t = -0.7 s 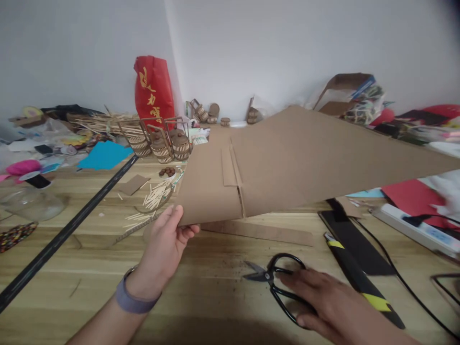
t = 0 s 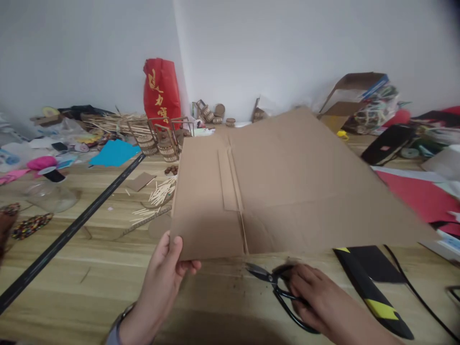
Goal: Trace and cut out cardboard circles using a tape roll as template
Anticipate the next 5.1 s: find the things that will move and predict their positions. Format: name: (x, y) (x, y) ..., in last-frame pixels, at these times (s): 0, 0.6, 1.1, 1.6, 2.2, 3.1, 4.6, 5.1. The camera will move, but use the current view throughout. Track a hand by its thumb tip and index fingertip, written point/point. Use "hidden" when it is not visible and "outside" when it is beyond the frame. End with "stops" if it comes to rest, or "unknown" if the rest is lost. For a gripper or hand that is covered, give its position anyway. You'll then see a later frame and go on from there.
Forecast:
cardboard sheet with barcode and white label: (280, 194) (244, 207) (261, 220) (261, 217) (259, 220) (266, 219) hidden (321, 193)
black scissors: (282, 286) (292, 279) (292, 279) (292, 279) (292, 279) (292, 279) (292, 279) hidden
left hand: (191, 234)/(183, 238) (193, 253)/(195, 263) (222, 282)/(218, 268) (226, 293)/(223, 270) (226, 294)/(223, 271) (253, 302)/(228, 238) (247, 251)/(235, 214) (242, 191)/(228, 148)
right hand: (303, 297)/(294, 302) (261, 235)/(274, 246) (233, 242)/(242, 241) (229, 246)/(241, 251) (229, 248)/(238, 253) (240, 250)/(233, 241) unknown

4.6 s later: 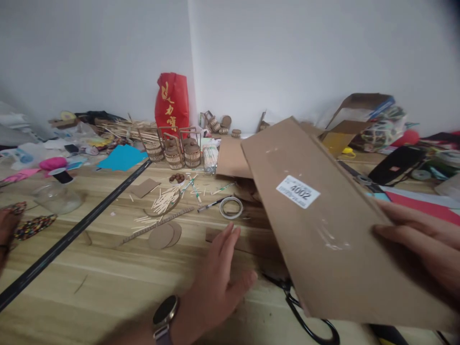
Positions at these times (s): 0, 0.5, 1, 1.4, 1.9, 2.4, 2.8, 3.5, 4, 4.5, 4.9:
cardboard sheet with barcode and white label: hidden (330, 215) (242, 243) (235, 262) (233, 272) (234, 283) (233, 281) (232, 282) (231, 287) stops
left hand: (251, 272)/(239, 230) (250, 211)/(238, 167) (222, 157)/(213, 176) (222, 175)/(209, 187) (222, 195)/(217, 193) (247, 230)/(248, 216) (249, 231)/(251, 224) (232, 203)/(232, 198) (247, 233)/(244, 236) (245, 244)/(247, 243) (245, 244)/(249, 243)

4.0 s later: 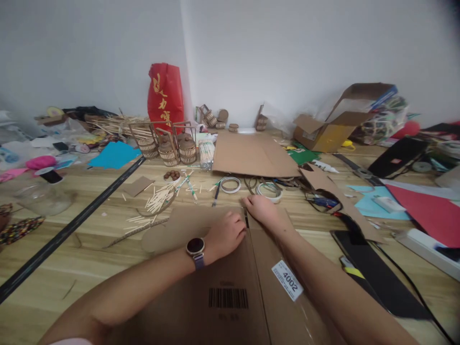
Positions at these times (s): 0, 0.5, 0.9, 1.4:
left hand: (245, 231)/(242, 233) (243, 242)/(245, 241) (242, 242)/(247, 241) (258, 241)/(259, 244)

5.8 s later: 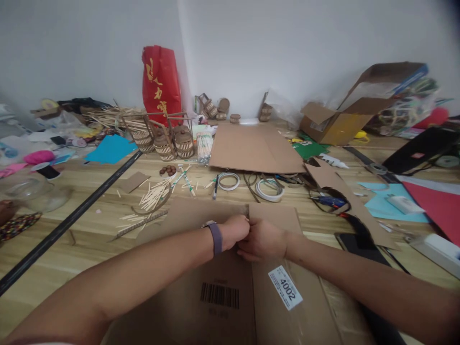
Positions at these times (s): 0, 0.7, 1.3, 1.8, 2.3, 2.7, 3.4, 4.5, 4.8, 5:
right hand: (238, 254)/(241, 247) outside/(264, 322) outside/(275, 324) (306, 338)/(281, 301) (310, 339)/(281, 306) (309, 339)/(280, 312) (276, 316)/(276, 276) (277, 293)/(265, 270) (280, 294)/(270, 278) (285, 298)/(278, 291)

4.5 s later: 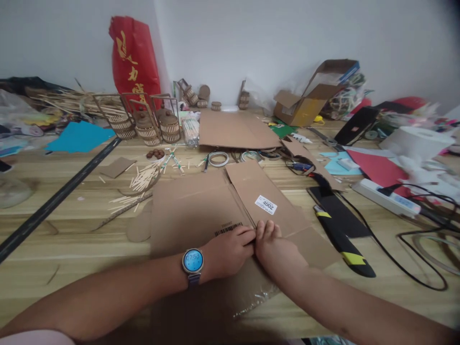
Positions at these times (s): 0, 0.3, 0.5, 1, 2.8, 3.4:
right hand: (270, 237)/(258, 225) (272, 236)/(263, 229) (277, 236)/(270, 236) (272, 234)/(262, 224) unknown

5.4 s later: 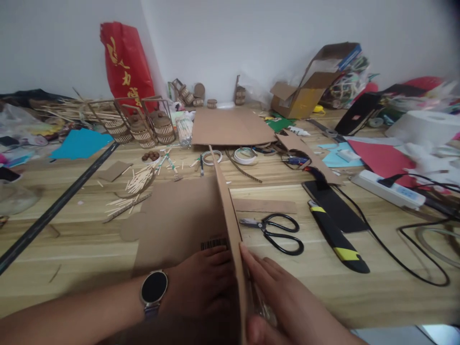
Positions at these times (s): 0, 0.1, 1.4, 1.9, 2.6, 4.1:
cardboard sheet with barcode and white label: (208, 247) (210, 246) (227, 250) (211, 240) (189, 238) (228, 238)
black scissors: (273, 230) (273, 230) hidden hidden (281, 229) (279, 174)
black and yellow utility knife: (336, 236) (336, 236) (336, 236) (336, 236) (336, 236) (300, 217)
right hand: (240, 318)/(234, 246) (248, 317)/(239, 245) (284, 220)/(269, 213) (292, 213)/(271, 213) (291, 229)/(282, 224) (290, 211)/(279, 202)

